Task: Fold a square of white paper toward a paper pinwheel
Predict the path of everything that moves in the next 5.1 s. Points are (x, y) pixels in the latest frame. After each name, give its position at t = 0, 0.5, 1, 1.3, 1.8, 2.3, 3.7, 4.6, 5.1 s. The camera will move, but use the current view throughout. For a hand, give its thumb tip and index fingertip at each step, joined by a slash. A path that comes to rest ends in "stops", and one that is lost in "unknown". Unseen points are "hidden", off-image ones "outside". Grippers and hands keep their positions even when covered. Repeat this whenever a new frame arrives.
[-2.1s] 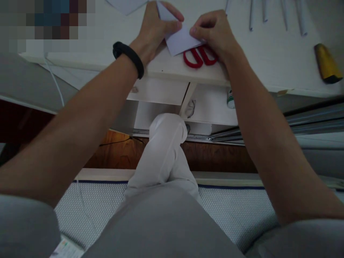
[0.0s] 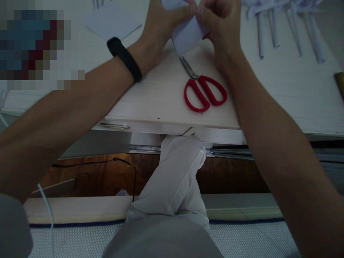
white paper square being folded: (187, 25) (186, 26) (186, 26) (187, 24) (187, 24) (187, 26) (189, 18) (189, 20) (189, 20)
left hand: (192, 15)/(189, 4) (191, 16)/(191, 6) (190, 15)/(189, 5) (190, 12)/(188, 2) (186, 16)/(186, 3) (190, 16)/(189, 5) outside (177, 1)/outside outside
right hand: (195, 5)/(199, 13) (199, 13)/(203, 12) (199, 11)/(202, 12) (200, 10)/(202, 12) (197, 12)/(202, 15) (195, 12)/(199, 20) (204, 5)/(207, 11) stops

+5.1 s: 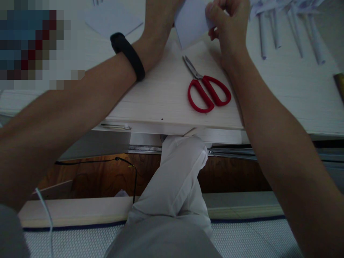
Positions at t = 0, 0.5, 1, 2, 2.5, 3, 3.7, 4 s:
white paper square being folded: (192, 19) (191, 16) (191, 25) (194, 33) (194, 36) (194, 32) (195, 33) (196, 29)
left hand: outside outside outside/(179, 0) (194, 12)/(193, 20) (194, 13)/(194, 20) (191, 13)/(193, 17) stops
right hand: (208, 7)/(214, 11) (207, 13)/(213, 11) (206, 4)/(212, 15) (199, 16)/(203, 17) (199, 20)/(202, 22) (204, 17)/(203, 17) (204, 18)/(203, 18) (208, 13)/(207, 15)

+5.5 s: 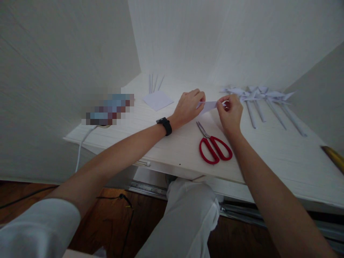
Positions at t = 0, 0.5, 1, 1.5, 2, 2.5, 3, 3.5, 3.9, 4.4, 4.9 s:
white paper square being folded: (207, 107) (206, 108) (205, 111) (205, 112) (202, 112) (202, 110) (205, 109) stops
right hand: (219, 103)/(219, 104) (215, 104)/(215, 105) (209, 107)/(210, 109) (209, 108)/(209, 109) (204, 114)/(204, 115) (206, 109)/(207, 111) (207, 109)/(208, 109) (209, 108)/(209, 107) (209, 107)/(209, 106) (209, 106)/(210, 107) (214, 104)/(214, 106)

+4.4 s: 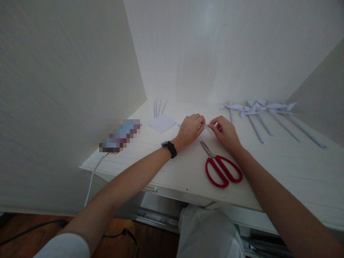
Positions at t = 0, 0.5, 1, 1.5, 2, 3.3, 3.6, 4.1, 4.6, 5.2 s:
white paper square being folded: (206, 127) (207, 127) (209, 125) (211, 125) (204, 120) (200, 114) stops
left hand: (204, 124)/(204, 126) (203, 123)/(203, 125) (202, 123)/(203, 124) (202, 122)/(202, 124) (209, 121)/(205, 125) (206, 127)/(205, 128) (203, 125)/(202, 127) (199, 120)/(198, 122) (203, 121)/(202, 123) (205, 127)/(205, 128)
right hand: (210, 125)/(211, 126) (214, 122)/(216, 125) (223, 118)/(225, 122) (231, 120)/(231, 122) (217, 121)/(216, 122) (205, 128)/(211, 134) (207, 128)/(210, 133) (207, 128)/(211, 133) (209, 127)/(212, 132) (209, 126)/(211, 134)

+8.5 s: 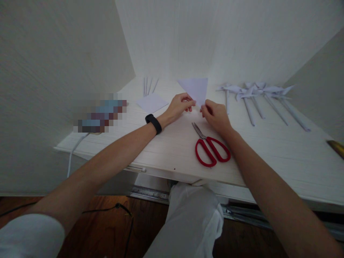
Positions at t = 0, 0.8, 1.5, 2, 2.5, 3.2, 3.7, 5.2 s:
left hand: (196, 103)/(194, 104) (198, 104)/(195, 104) (200, 110)/(198, 112) (199, 109)/(199, 110) (195, 99)/(193, 101) (199, 105)/(198, 106) (185, 90)/(183, 94) (193, 95)/(189, 100)

